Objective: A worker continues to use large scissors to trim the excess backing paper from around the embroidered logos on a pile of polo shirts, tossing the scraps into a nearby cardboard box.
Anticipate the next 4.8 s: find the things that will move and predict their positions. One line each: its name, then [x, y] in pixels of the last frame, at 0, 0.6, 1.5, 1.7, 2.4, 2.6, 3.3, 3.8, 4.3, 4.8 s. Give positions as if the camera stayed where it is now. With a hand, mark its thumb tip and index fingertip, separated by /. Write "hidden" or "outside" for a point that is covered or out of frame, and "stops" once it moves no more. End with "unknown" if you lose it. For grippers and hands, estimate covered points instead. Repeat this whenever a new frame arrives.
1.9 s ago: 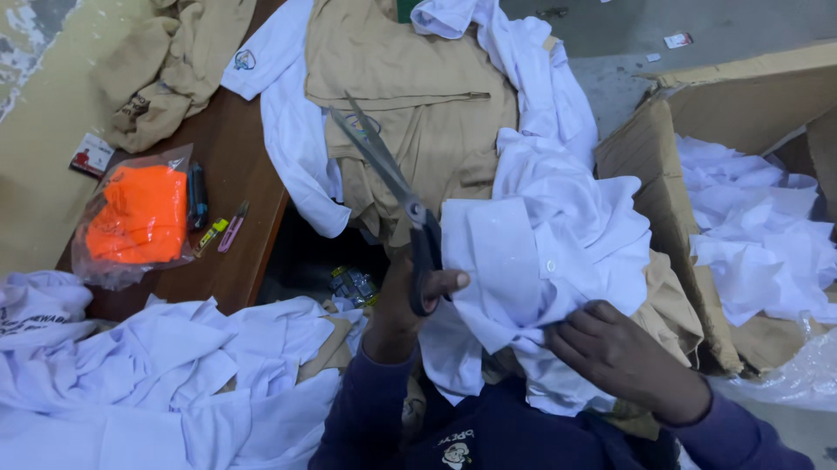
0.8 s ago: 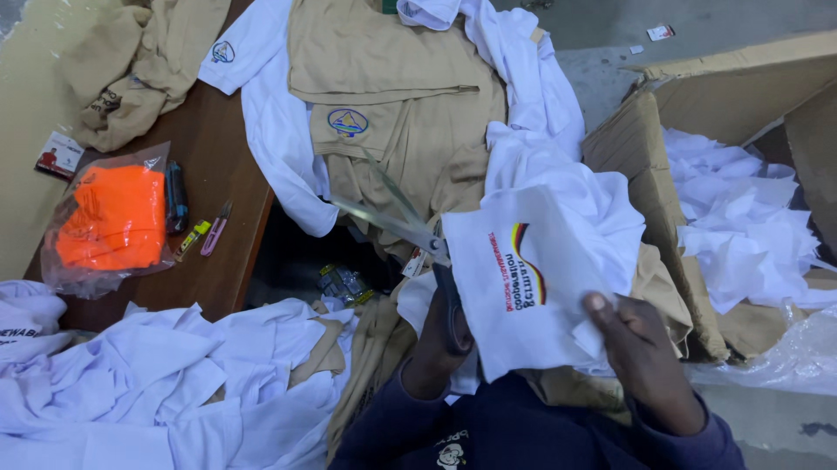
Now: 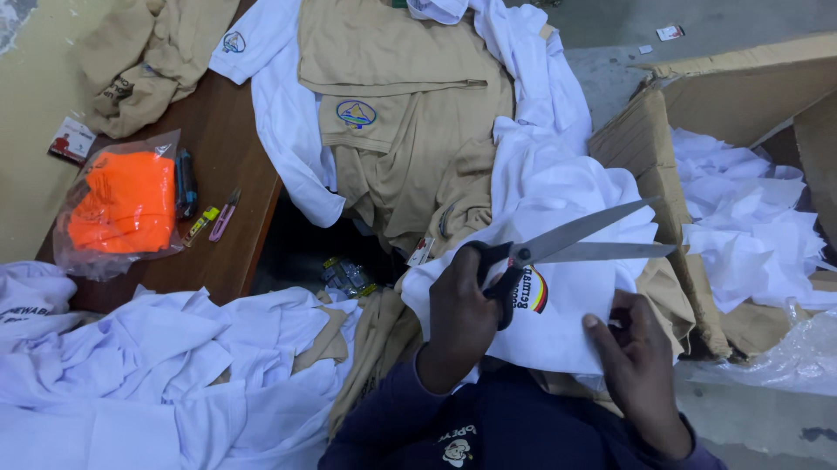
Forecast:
large black-handled scissors: [523, 253] [470, 236] [479, 374] [497, 357] [516, 342] [529, 320] [546, 285] [533, 255] [621, 160] [470, 224]
white polo shirt: [549, 261] [574, 260] [533, 242] [539, 236] [536, 237] [535, 235] [539, 238] [545, 233] [584, 243] [576, 221]
white backing paper strip: hidden hidden [614, 202] [619, 196] [620, 204] [620, 210] [609, 222] [582, 241] [502, 352] [597, 253]
left hand: [508, 272]/[490, 259] [508, 295]/[498, 274] [448, 422]/[444, 419] [473, 412]/[480, 403] [503, 404]/[504, 394] [519, 393]/[520, 383] [541, 362]/[547, 362] [542, 325]/[539, 329] [587, 216]/[576, 181] [491, 255]/[489, 254]
right hand: [596, 318]/[606, 313] [542, 361]/[532, 323] [603, 209]/[588, 225] [605, 210]/[585, 215] [608, 221]/[596, 243] [602, 230]/[585, 243] [591, 255]/[586, 280] [567, 278]/[559, 288] [508, 339]/[500, 349] [650, 258]/[645, 239]

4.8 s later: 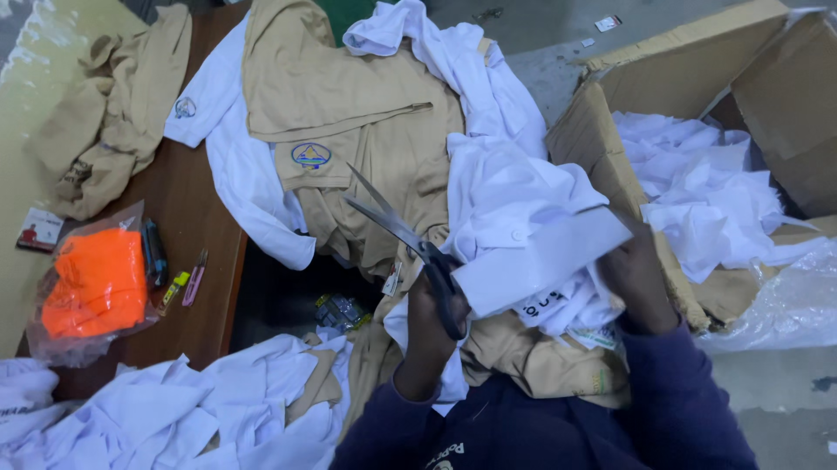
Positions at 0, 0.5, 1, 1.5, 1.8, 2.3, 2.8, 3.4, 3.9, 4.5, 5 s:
large black-handled scissors: [424, 248] [445, 224] [469, 227] [478, 244] [491, 318] [473, 361] [495, 331] [455, 326] [457, 348] [479, 345] [480, 338]
white polo shirt: [523, 228] [526, 231] [504, 236] [507, 229] [502, 243] [496, 245] [508, 242] [513, 240] [506, 243] [513, 245] [514, 246]
white backing paper strip: [543, 258] [693, 201] [687, 186] stops
large white backing paper piece: hidden hidden hidden [565, 240] [573, 241] [559, 243] [586, 271] [574, 291] [592, 293] [596, 330] [572, 341]
left hand: [448, 275]/[447, 274] [483, 252]/[462, 241] [488, 276]/[472, 260] [496, 308]/[502, 284] [477, 362]/[477, 346] [455, 420]/[460, 404] [481, 375]/[469, 365] [395, 361]/[397, 351] [411, 390]/[422, 378] [449, 381]/[447, 366] [432, 380]/[443, 354]
right hand: [603, 250]/[597, 233] [736, 196]/[736, 206] [530, 196]/[541, 182] [510, 278]/[521, 288] [536, 286]/[546, 313] [549, 287]/[540, 290] [530, 320]/[519, 337] [608, 284]/[564, 288] [553, 324]/[543, 309] [548, 360]/[539, 341] [542, 380]/[529, 353]

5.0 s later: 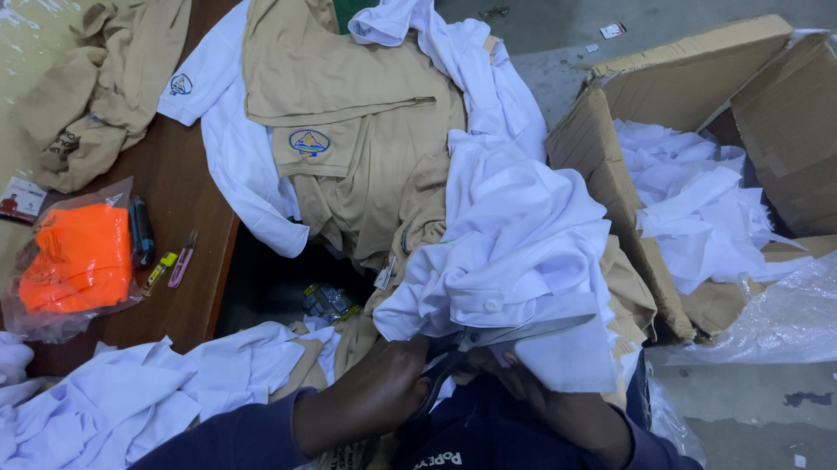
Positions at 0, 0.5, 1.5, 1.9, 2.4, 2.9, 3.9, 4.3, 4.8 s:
large black-handled scissors: [472, 338] [461, 339] [466, 351] [461, 303] [457, 312] [477, 313] [482, 278] [466, 227] outside
white polo shirt: [510, 248] [508, 249] [509, 249] [512, 245] [512, 245] [504, 247] [525, 243] [519, 251] [389, 316]
large white backing paper piece: [562, 346] [522, 353] [514, 359] [648, 319] [703, 220] stops
small white backing paper scrap: hidden hidden hidden hidden hidden [556, 284] [621, 337] [682, 218] hidden
left hand: [421, 378]/[434, 353] [411, 374]/[409, 353] [419, 395]/[408, 395] [413, 338]/[419, 326] [404, 346]/[405, 331] [443, 357]/[452, 358] [489, 337]/[485, 332] [452, 263]/[438, 228] [294, 308]/[275, 290]
right hand: [529, 383]/[518, 356] [541, 350]/[533, 335] [500, 386]/[501, 337] [687, 299]/[675, 292] [616, 291]/[638, 215] [555, 305]/[557, 303] [653, 317]/[639, 321] [677, 227]/[681, 208] [457, 361]/[444, 280]

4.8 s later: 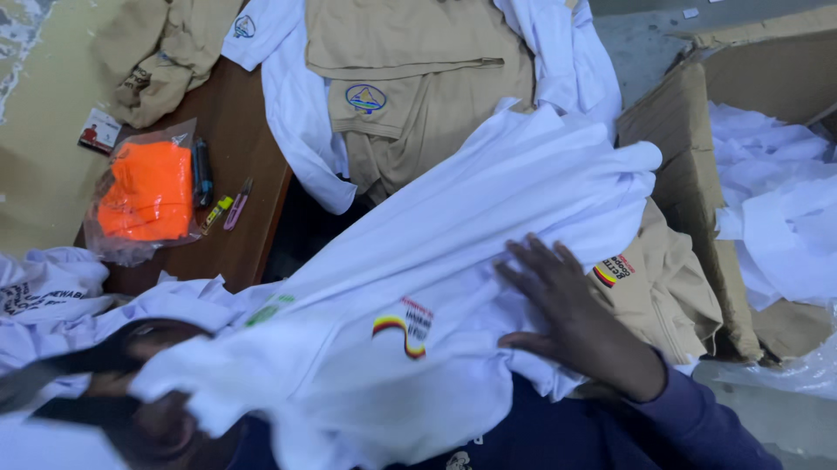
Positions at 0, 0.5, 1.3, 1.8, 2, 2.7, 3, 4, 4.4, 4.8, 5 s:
large black-handled scissors: [20, 389] [221, 247] [359, 224] [435, 249] [439, 236] [400, 178] [457, 236] [491, 143] [517, 132] [504, 140] [486, 150]
white polo shirt: [432, 294] [426, 261] [481, 277] [517, 264] [516, 264] [536, 248] [533, 255] outside [758, 43] [754, 40] [749, 51]
left hand: [340, 274]/[323, 252] [408, 276]/[400, 252] [402, 275]/[397, 255] [464, 315]/[442, 277] [467, 296]/[451, 279] [467, 246]/[450, 224] [512, 311]/[473, 239] [544, 197]/[532, 182] [553, 187]/[544, 176] [542, 193]/[536, 185] [526, 203]/[518, 196]
right hand: [496, 350]/[495, 266] [454, 354]/[424, 305] [565, 244]/[543, 236] [642, 220]/[619, 200] [641, 234]/[639, 203] [518, 283]/[555, 227] [534, 295]/[549, 241] outside [743, 65]/[733, 68] [726, 81]/[718, 99] [740, 126]/[736, 142]

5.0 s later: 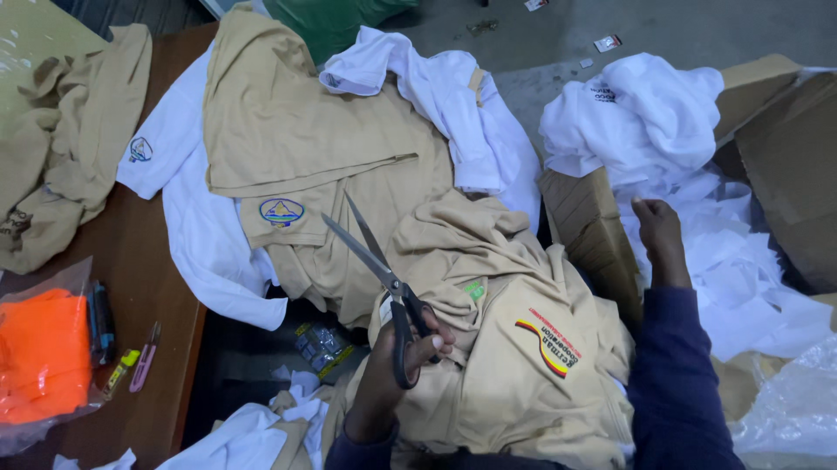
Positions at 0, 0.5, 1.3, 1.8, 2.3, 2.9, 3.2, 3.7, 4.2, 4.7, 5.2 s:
large black-handled scissors: [395, 286] [427, 383] [371, 429] [383, 411] [412, 365] outside [514, 435] [469, 440] [431, 408] [410, 421] [439, 454]
beige polo shirt with flag logo: [504, 320] [505, 349] [501, 360] [510, 350] [503, 349] [499, 337] [495, 339] [496, 336] [504, 341] [504, 348] [489, 345]
white backing paper with stitching: hidden hidden hidden hidden hidden hidden outside outside outside outside [497, 412]
left hand: [442, 338]/[435, 328] [455, 445]/[442, 434] outside/[447, 445] [431, 462]/[436, 446] [427, 410]/[415, 394] outside outside/[500, 448] outside outside/[464, 458] outside outside
right hand: [634, 196]/[635, 207] [586, 411]/[596, 429] [514, 454]/[501, 419] [601, 390]/[594, 354] [552, 462]/[572, 405] outside [534, 467]/outside outside/[518, 468] outside outside [548, 430]/[543, 418]

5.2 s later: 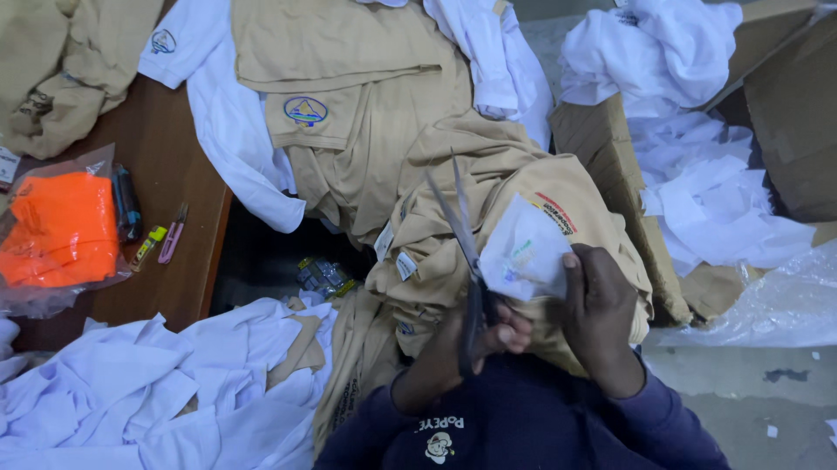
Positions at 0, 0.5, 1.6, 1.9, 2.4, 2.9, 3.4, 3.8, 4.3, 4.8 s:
large black-handled scissors: [475, 274] [428, 238] [470, 216] [461, 288] [473, 355] [476, 344] [492, 323] [512, 307] [506, 312] [455, 329]
white backing paper with stitching: [526, 251] [573, 244] [548, 268] [553, 248] [559, 248] [557, 249] [556, 258] [568, 263] [554, 273] [531, 302]
left hand: [515, 335]/[496, 320] [489, 289]/[469, 273] [468, 240]/[454, 248] [472, 342]/[456, 336] [451, 405]/[437, 404] [459, 399]/[451, 395] [477, 369]/[465, 355] [493, 354]/[490, 329] [499, 370]/[493, 364] [387, 350]/[399, 345]
right hand: [574, 257]/[568, 255] [632, 247]/[621, 259] [551, 269]/[550, 291] [577, 233]/[559, 251] [588, 230]/[572, 255] [583, 238]/[569, 266] [569, 265]/[552, 283] [562, 283]/[546, 294] [543, 298]/[540, 315] [531, 293]/[519, 303]

